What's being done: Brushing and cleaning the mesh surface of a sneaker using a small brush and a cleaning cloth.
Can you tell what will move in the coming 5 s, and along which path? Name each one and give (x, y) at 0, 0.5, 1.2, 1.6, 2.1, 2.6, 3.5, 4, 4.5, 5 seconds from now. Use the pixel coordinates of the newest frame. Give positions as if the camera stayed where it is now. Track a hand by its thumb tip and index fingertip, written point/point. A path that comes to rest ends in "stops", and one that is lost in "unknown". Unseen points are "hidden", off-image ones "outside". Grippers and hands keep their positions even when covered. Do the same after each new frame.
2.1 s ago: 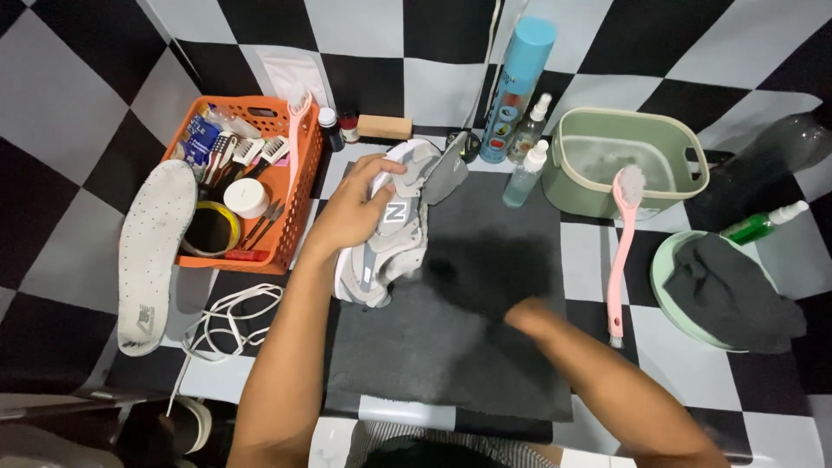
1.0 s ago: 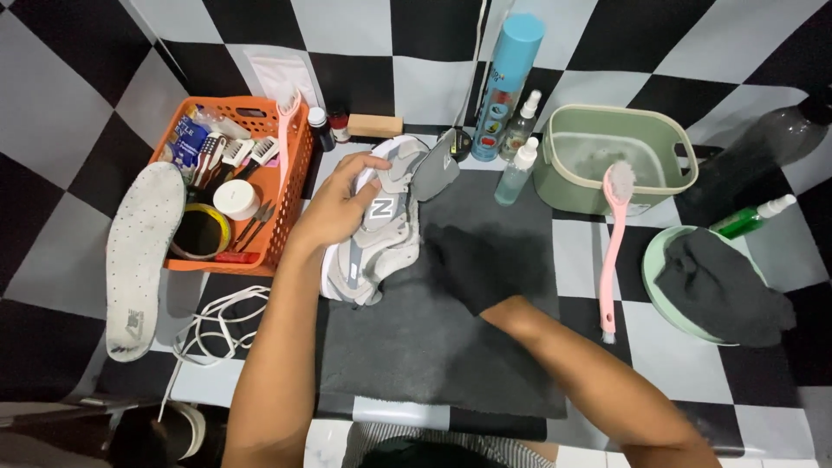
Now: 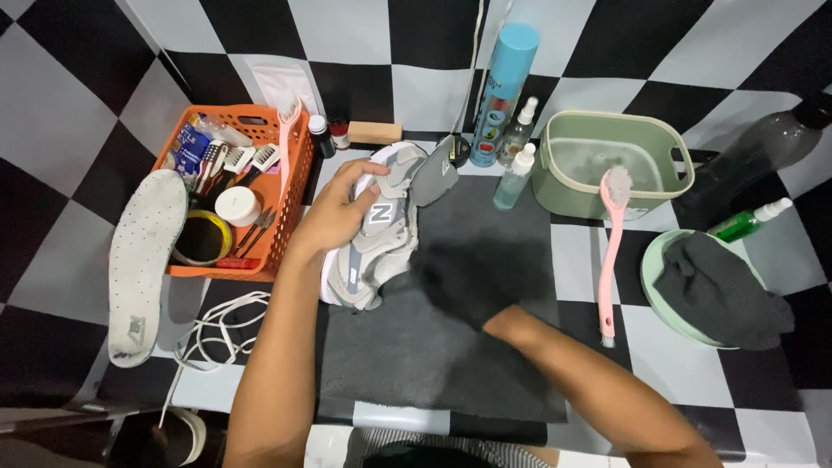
long pink scrub brush: (610, 251) (610, 251) (610, 251) (610, 251) (610, 251) (610, 250) (597, 163) (627, 153) (619, 197) (437, 266)
right hand: (419, 277)/(411, 269) (432, 263)/(437, 268) (581, 195)/(575, 178) (671, 208)/(676, 204) (630, 250)/(641, 242) (606, 258)/(610, 236) (615, 173)/(616, 170) (638, 176)/(635, 162) (631, 229)/(631, 210) (462, 281)/(460, 269)

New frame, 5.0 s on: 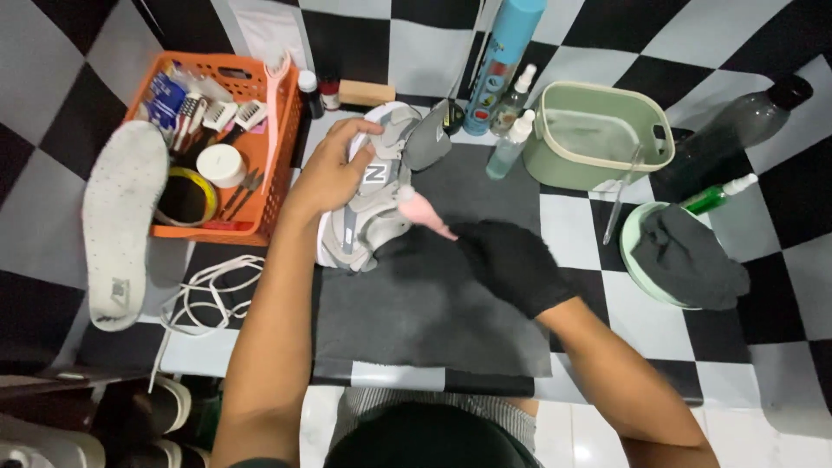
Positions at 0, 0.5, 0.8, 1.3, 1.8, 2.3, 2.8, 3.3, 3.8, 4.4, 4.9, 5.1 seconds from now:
long pink scrub brush: (439, 226) (420, 223) (435, 201) (408, 230) (436, 192) (438, 193) (445, 194) (429, 223) (454, 193) (461, 184) (452, 191) (437, 210)
left hand: (368, 148)/(383, 128) (375, 152)/(391, 135) (375, 152)/(392, 134) (374, 152)/(390, 134) (416, 226)/(404, 133) (413, 235)/(414, 193) (380, 205)/(410, 177) (377, 207)/(411, 177) (389, 217)/(417, 184) (388, 219)/(416, 165) stops
right hand: (460, 242)/(456, 232) (428, 244)/(437, 248) (445, 229)/(455, 239) (422, 251)/(428, 254) (450, 215)/(459, 230) (440, 213)/(448, 228) (438, 213)/(440, 215) (422, 237)/(421, 237) (451, 205)/(441, 208) (452, 203)/(444, 201) (446, 207)/(443, 202) (433, 220)/(427, 215)

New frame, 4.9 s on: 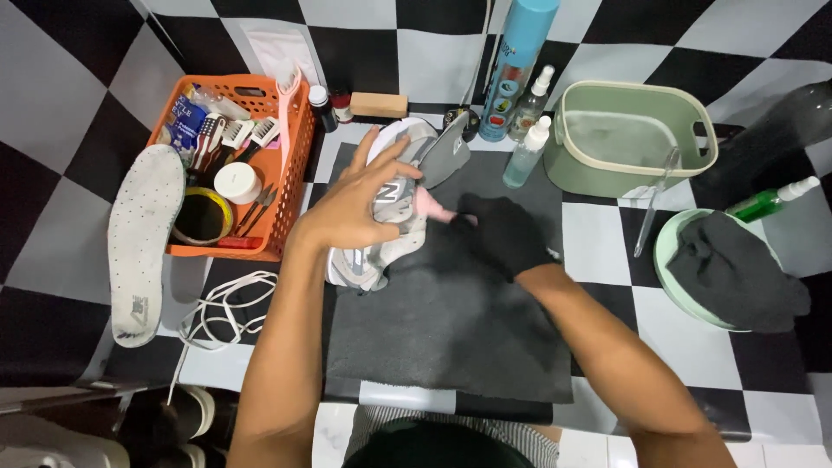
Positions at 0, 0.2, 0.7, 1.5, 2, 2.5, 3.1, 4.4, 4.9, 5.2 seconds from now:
grey and white sneaker: (389, 202) (388, 200) (387, 202) (384, 204) (388, 202) (392, 207) (389, 207) (407, 205) stops
long pink scrub brush: (445, 214) (430, 235) (427, 242) (441, 235) (448, 233) (532, 215) (664, 244) (626, 207) (624, 222) (624, 222)
dark grey cleaning cloth: (736, 272) (736, 272) (736, 272) (736, 272) (736, 272) (736, 272) (736, 272) (736, 272) (772, 300) (727, 254)
left hand: (394, 234)/(422, 180) (397, 236)/(421, 181) (401, 239)/(422, 186) (394, 239)/(419, 186) (391, 237)/(419, 185) (388, 235)/(415, 175) (425, 227)/(378, 144) (384, 190)/(382, 147) (386, 176)/(382, 150) (391, 178)/(391, 151)
right hand: (458, 220)/(456, 214) (444, 233)/(439, 228) (443, 247)/(436, 241) (462, 235)/(459, 226) (468, 230)/(463, 224) (549, 217)/(540, 212) (653, 261)/(669, 239) (608, 238)/(620, 216) (696, 239)/(761, 224) (690, 239)/(742, 248)

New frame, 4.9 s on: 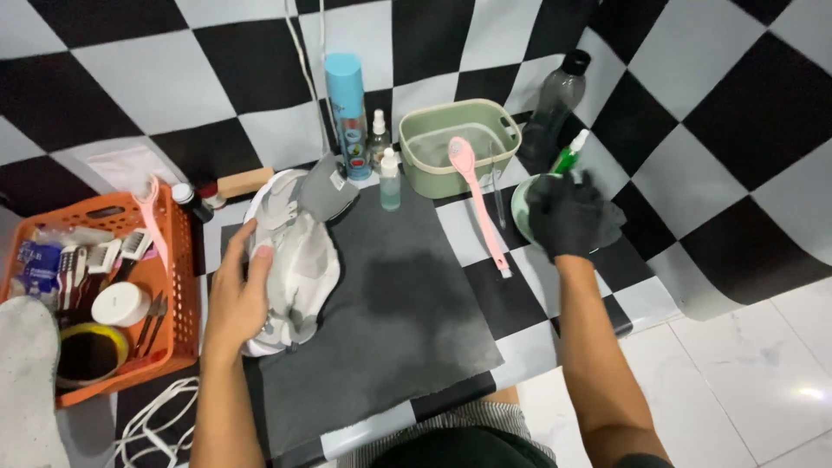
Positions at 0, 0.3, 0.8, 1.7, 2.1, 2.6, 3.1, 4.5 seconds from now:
grey and white sneaker: (296, 257) (294, 257) (285, 247) (318, 259) (310, 258) (311, 251) (319, 254) (312, 264)
dark grey cleaning cloth: (601, 224) (561, 203) (365, 255) (360, 303) (342, 286) (342, 285) (353, 300) (347, 304)
left hand: (264, 241)/(255, 220) (272, 241)/(266, 219) (279, 248)/(271, 220) (312, 258)/(296, 227) (313, 260)/(298, 230) (318, 262)/(300, 229) (315, 265)/(301, 229) (318, 287)/(289, 227)
right hand: (534, 201)/(567, 174) (530, 202)/(565, 195) (409, 207)/(381, 180) (356, 327)/(373, 317) (336, 254)/(329, 224) (325, 278)/(315, 259) (343, 318)/(349, 289) (344, 314)/(342, 304)

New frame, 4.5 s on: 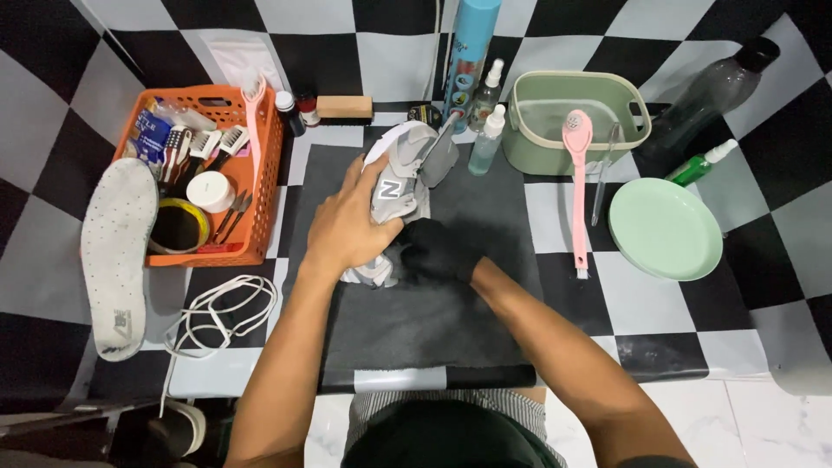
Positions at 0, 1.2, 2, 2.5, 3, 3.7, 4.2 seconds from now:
grey and white sneaker: (395, 200) (382, 213) (381, 188) (377, 195) (372, 195) (372, 204) (378, 204)
dark grey cleaning cloth: (408, 251) (659, 230) stops
left hand: (396, 224)/(383, 157) (343, 248)/(362, 169) (341, 238)/(352, 147) (346, 229)/(360, 153) (355, 226)/(360, 154) (354, 233)/(359, 162) (363, 232)/(362, 161)
right hand: (402, 260)/(402, 250) (677, 233)/(670, 230) (597, 273)/(581, 232) (432, 287)/(424, 230) (648, 218)/(664, 206) (603, 177)/(615, 165) (613, 105)/(624, 98)

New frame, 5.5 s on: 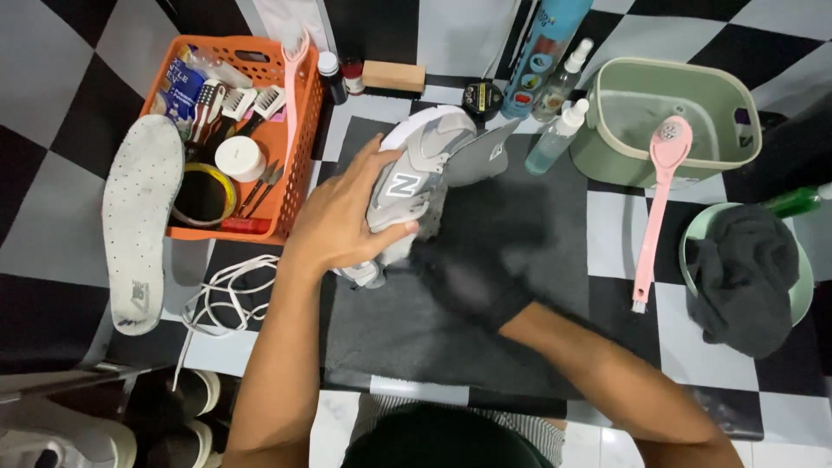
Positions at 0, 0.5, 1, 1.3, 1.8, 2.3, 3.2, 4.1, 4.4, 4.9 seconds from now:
clear toothbrush: hidden hidden hidden (428, 241) (391, 268) hidden hidden (470, 195) (536, 170) (540, 219)
left hand: (415, 230)/(400, 156) (419, 229)/(402, 153) (424, 230)/(406, 153) (426, 228)/(407, 151) (426, 230)/(407, 151) (427, 232)/(408, 153) (423, 225)/(402, 153) (417, 209)/(387, 142) (410, 197)/(384, 141) (419, 187)/(382, 138)
right hand: (409, 261)/(408, 254) (407, 283)/(400, 270) (409, 253)/(407, 247) (413, 250)/(408, 245) (403, 268)/(415, 276) (412, 253)/(416, 260) (414, 252)/(416, 254) (499, 201)/(490, 191) (573, 182)/(572, 160) (580, 140)/(607, 92)

